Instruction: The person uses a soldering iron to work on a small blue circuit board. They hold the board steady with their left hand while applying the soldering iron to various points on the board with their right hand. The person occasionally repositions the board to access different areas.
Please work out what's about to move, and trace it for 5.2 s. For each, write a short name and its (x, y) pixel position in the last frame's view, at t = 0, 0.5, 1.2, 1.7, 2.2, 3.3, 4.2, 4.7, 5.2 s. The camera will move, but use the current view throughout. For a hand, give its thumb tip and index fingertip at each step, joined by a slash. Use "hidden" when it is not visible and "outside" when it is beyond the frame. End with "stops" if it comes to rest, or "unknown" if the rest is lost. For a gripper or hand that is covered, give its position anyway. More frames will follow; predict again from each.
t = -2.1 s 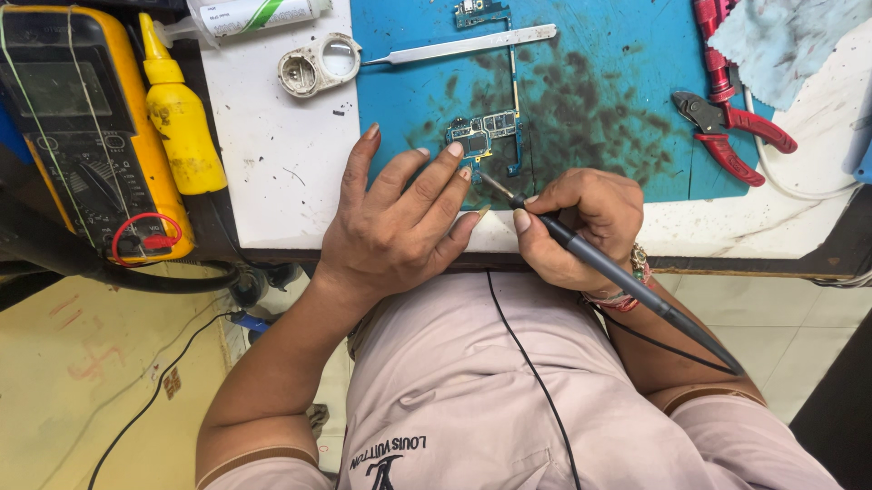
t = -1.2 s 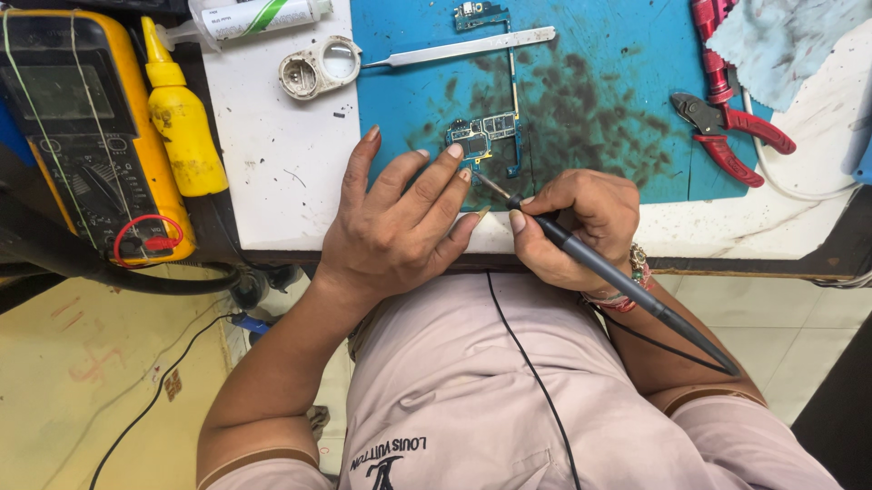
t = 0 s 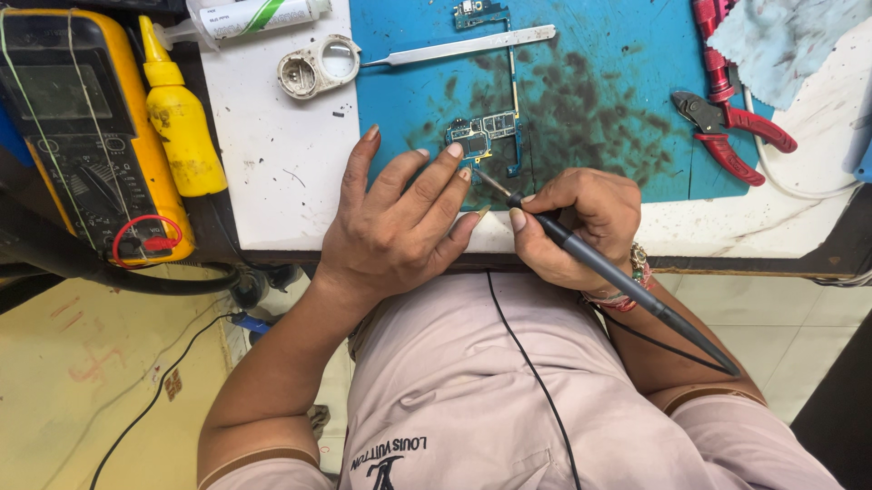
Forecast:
grey soldering iron: (593, 259) (593, 257) (591, 255) (590, 254) (589, 254) (590, 254) (595, 252) (605, 242) (629, 230)
right hand: (518, 209)/(538, 206) (517, 209)/(538, 206) (516, 208)/(539, 205) (517, 207)/(539, 204) (515, 207)/(538, 203) (515, 207)/(538, 203) (524, 200)/(545, 198) (550, 189)/(570, 177) (590, 180)/(608, 163)

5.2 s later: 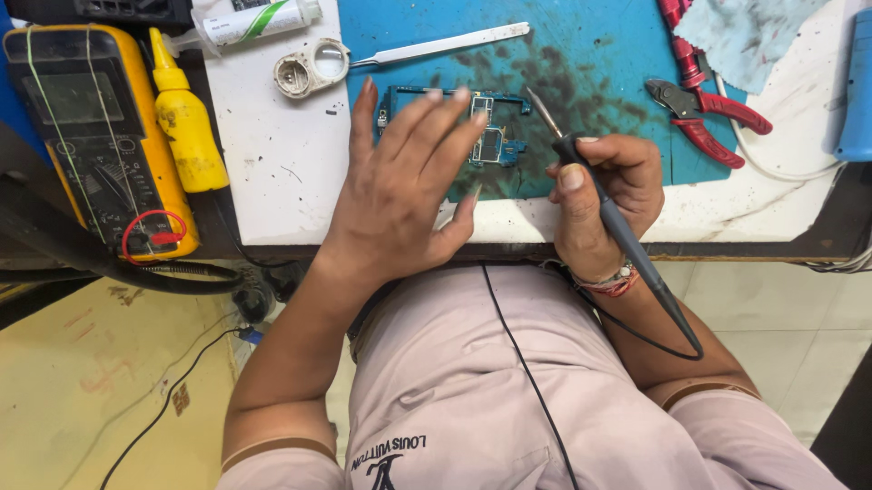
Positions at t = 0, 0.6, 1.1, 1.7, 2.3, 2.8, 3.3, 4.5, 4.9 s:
grey soldering iron: (612, 218) (612, 221) (612, 219) (607, 223) (599, 227) (593, 231) (589, 232) stops
small blue circuit board: (482, 125) (473, 156) (473, 157) (476, 167) stops
left hand: (468, 198)/(476, 123) (488, 196)/(454, 103) (485, 196)/(448, 107) (473, 192)/(466, 132) (469, 191)/(460, 147) (469, 191)/(465, 152) (469, 195)/(455, 156) (469, 193)/(458, 148) (469, 191)/(459, 147)
right hand: (571, 171)/(589, 155) (569, 170)/(586, 153) (570, 170)/(590, 149) (557, 172)/(573, 149) (535, 178)/(549, 168) (525, 179)/(541, 172) (518, 183)/(540, 175) (515, 187)/(539, 184) (512, 186)/(537, 184)

